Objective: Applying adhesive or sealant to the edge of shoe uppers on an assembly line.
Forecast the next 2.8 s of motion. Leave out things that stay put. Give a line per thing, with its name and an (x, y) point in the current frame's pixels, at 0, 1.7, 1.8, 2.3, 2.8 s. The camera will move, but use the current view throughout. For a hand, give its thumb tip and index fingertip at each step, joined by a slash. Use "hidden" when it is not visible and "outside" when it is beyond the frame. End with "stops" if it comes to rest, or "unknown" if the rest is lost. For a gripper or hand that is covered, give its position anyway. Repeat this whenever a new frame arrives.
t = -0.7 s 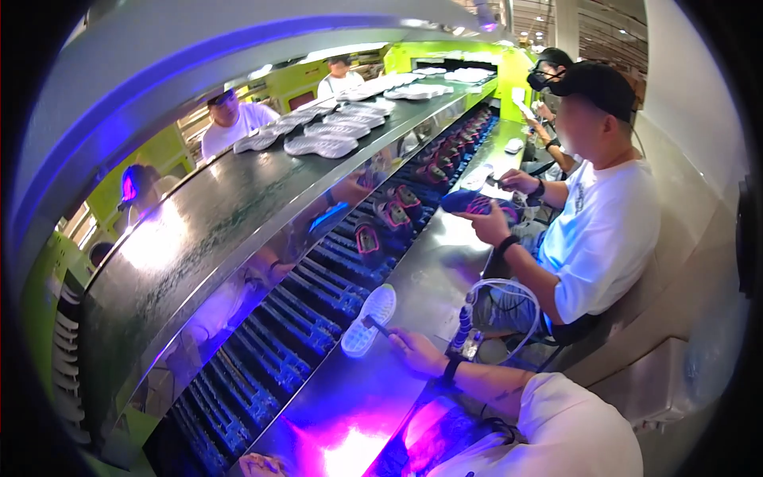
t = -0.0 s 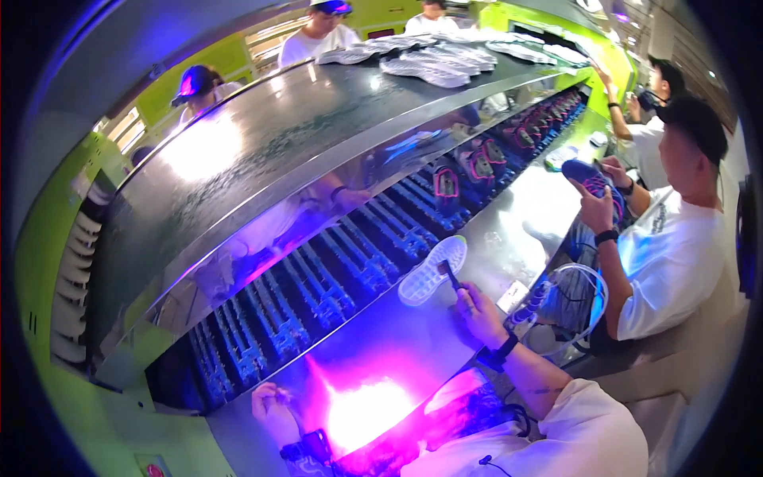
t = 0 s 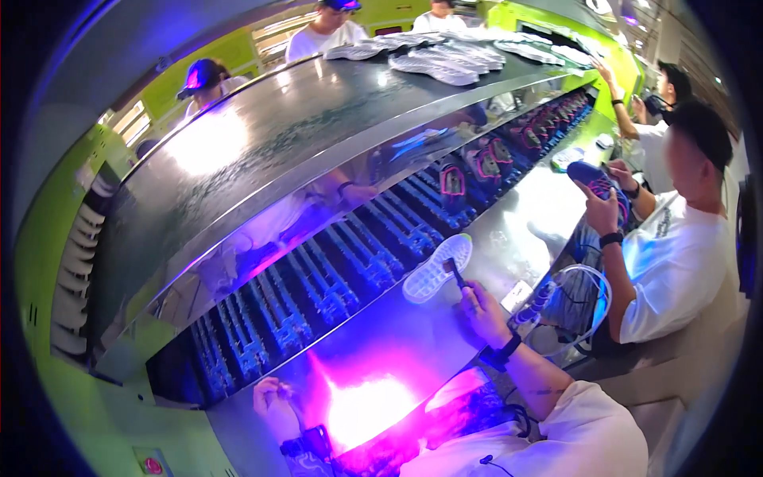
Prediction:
small black brush: (457, 273) (450, 272) (440, 275) stops
left hand: (273, 389)/(272, 390) (266, 387)/(270, 392) (259, 392)/(259, 398) (246, 396)/(250, 400) (253, 401)/(262, 400)
right hand: (465, 291)/(462, 287) (462, 290)/(459, 288) (452, 294)/(450, 289) stops

